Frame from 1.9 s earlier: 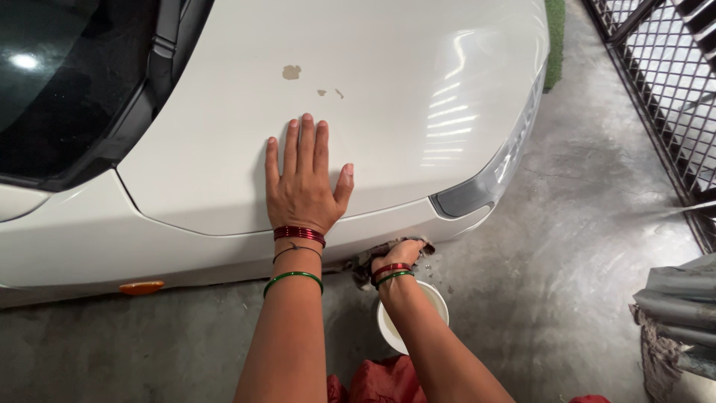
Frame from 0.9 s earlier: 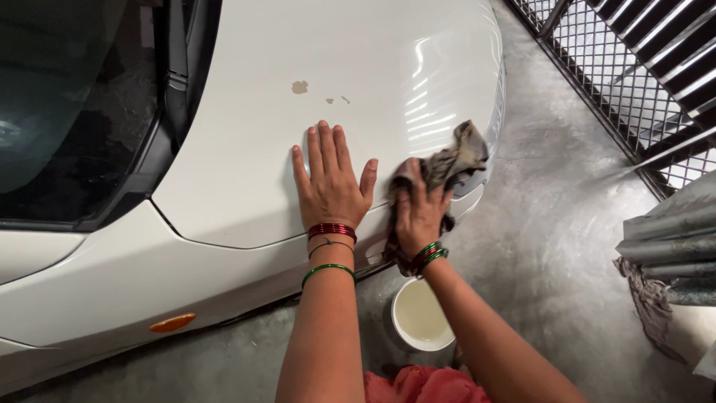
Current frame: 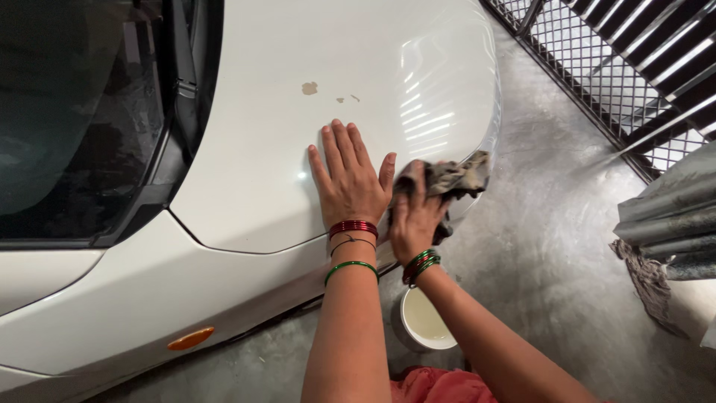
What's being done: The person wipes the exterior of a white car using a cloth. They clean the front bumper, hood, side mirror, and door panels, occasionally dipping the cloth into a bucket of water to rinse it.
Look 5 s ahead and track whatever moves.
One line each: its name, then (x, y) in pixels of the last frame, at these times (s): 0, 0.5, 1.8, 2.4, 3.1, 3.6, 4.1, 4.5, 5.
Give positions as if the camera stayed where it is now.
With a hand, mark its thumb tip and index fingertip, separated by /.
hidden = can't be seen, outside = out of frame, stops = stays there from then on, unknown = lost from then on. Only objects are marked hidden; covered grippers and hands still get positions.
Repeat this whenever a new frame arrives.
checkered cloth: (436, 190) (425, 171) (443, 150) (441, 121) (434, 144) (426, 143) (293, 201) (218, 249) (256, 219)
left hand: (390, 153)/(347, 124) (394, 155)/(349, 126) (385, 154)/(346, 126) (383, 156)/(345, 127) (384, 158)/(341, 122) (381, 159)/(349, 125) (136, 242)/(80, 215) (33, 269)/outside (41, 267)/outside
right hand: (402, 194)/(421, 163) (394, 183)/(392, 146) (415, 155)/(403, 123) (396, 91)/(388, 62) (410, 164)/(391, 137) (378, 127)/(370, 95) (201, 221)/(176, 187) (142, 276)/(110, 242) (215, 203)/(199, 171)

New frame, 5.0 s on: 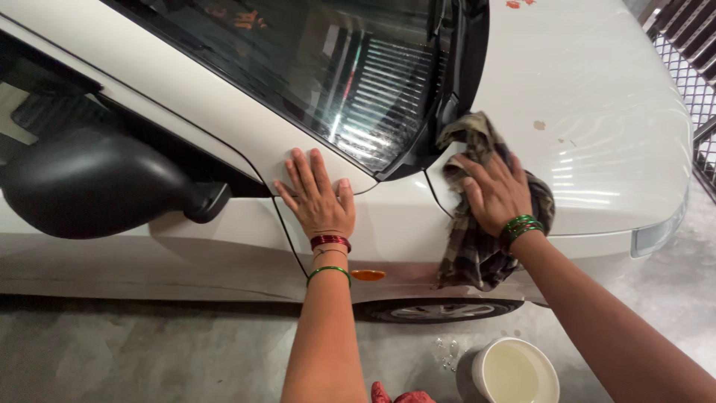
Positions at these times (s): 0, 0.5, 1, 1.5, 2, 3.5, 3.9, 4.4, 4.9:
checkered cloth: (490, 201) (488, 205) (452, 206) (404, 205) (355, 209) (336, 228) (293, 242) (193, 240) (211, 246)
left hand: (342, 178)/(314, 150) (344, 180)/(317, 152) (344, 182)/(317, 154) (337, 182)/(315, 151) (212, 174)/(190, 145) (97, 168)/(66, 141) (98, 166)/(64, 139) (111, 173)/(71, 146) (109, 183)/(71, 149)
right hand: (467, 179)/(461, 154) (463, 198)/(465, 171) (409, 220)/(408, 186) (359, 219)/(350, 188) (317, 224)/(300, 190) (320, 249)/(313, 236) (263, 256)/(261, 243) (202, 232)/(206, 229) (211, 212)/(204, 203)

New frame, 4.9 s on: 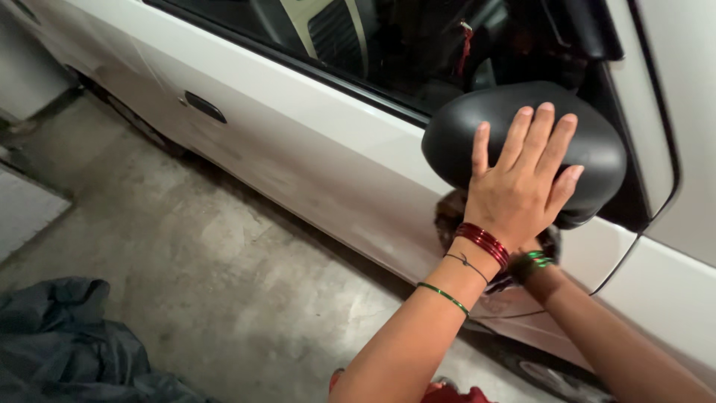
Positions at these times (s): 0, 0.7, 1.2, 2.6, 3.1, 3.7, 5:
checkered cloth: (475, 233) (465, 234) (392, 160) (383, 154) (341, 129) (304, 107) (218, 71)
left hand: (575, 168)/(568, 118) (452, 162)/(461, 119) (345, 187)/(336, 159) (319, 202)/(308, 176) (305, 178)/(294, 154) (277, 152)/(262, 128) (231, 111)/(221, 93)
right hand: (500, 203)/(487, 188) (421, 192)/(427, 172) (370, 143)/(373, 107) (365, 134)/(360, 99) (320, 113)/(310, 80) (277, 94)/(280, 83) (187, 57)/(182, 55)

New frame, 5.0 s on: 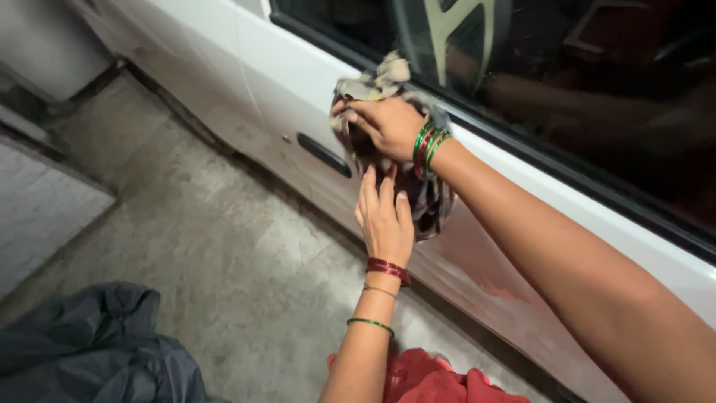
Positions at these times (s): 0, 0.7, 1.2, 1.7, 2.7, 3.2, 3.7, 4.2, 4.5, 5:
checkered cloth: (392, 140) (442, 130) (423, 124) (354, 91) (342, 102) (394, 145) (324, 99) (273, 76) (301, 99) (425, 179)
left hand: (403, 196)/(390, 169) (500, 173)/(495, 143) (451, 158)/(442, 128) (385, 125)/(373, 95) (371, 107)/(374, 85) (405, 182)/(411, 137) (342, 97)/(336, 63) (303, 70)/(290, 45) (336, 103)/(325, 53) (453, 209)/(454, 180)
right hand: (354, 121)/(343, 114) (483, 119)/(507, 105) (489, 99)/(492, 81) (483, 139)/(476, 118) (490, 132)/(478, 111) (499, 128)/(482, 111) (496, 131)/(480, 114) (502, 126)/(480, 114) (503, 127)/(481, 110) (506, 125)/(484, 103)

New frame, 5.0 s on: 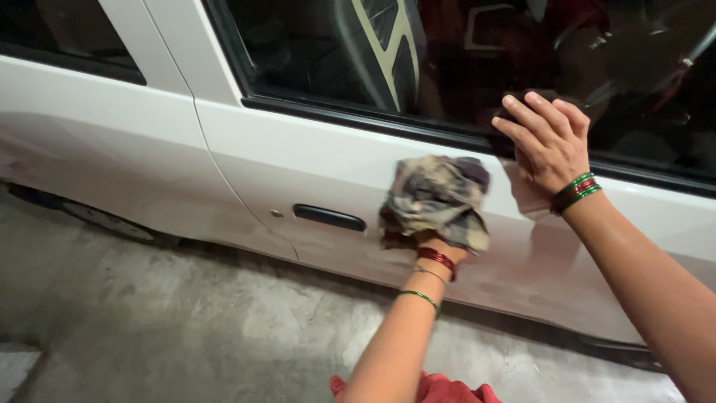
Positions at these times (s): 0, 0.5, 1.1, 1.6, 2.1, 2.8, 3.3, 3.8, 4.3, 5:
checkered cloth: (436, 201) (468, 208) (369, 189) (286, 181) (286, 222) (341, 235) (353, 242) (349, 241) (341, 238) (321, 231)
left hand: (476, 220)/(464, 193) (500, 241)/(491, 206) (409, 186)/(388, 161) (299, 176)/(284, 170) (271, 183)/(252, 187) (314, 209)/(308, 220) (316, 217)/(326, 220) (296, 220)/(325, 222) (300, 216)/(316, 218) (297, 192)/(294, 208)

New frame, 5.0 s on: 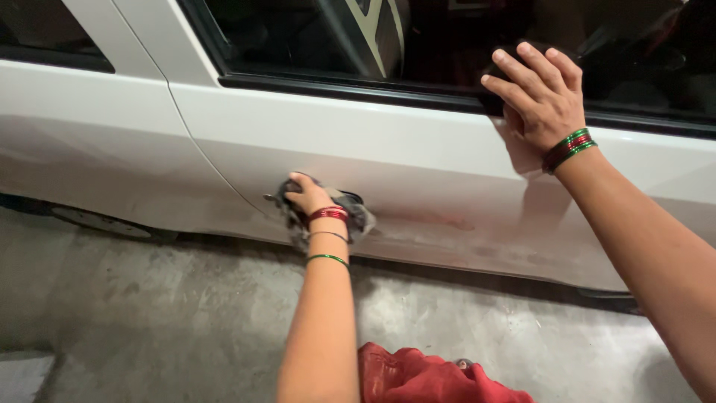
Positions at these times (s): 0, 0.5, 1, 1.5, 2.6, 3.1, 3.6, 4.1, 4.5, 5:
checkered cloth: (319, 210) (302, 194) (324, 187) (234, 160) (448, 150) (483, 137) (487, 144) (604, 183) (706, 196) (675, 192)
left hand: (291, 172)/(289, 190) (340, 153)/(310, 166) (356, 155)/(329, 150) (240, 109)/(211, 116) (495, 169)/(512, 140) (515, 130)/(529, 127) (534, 129)/(545, 112) (486, 106)/(495, 66) (480, 108)/(480, 68) (480, 108)/(483, 68)
right hand: (511, 89)/(488, 79) (517, 88)/(493, 77) (515, 86)/(491, 77) (517, 85)/(495, 79) (530, 140)/(525, 103) (504, 152)/(530, 110) (512, 154)/(544, 110) (641, 177)/(672, 137) outside (685, 194)/outside

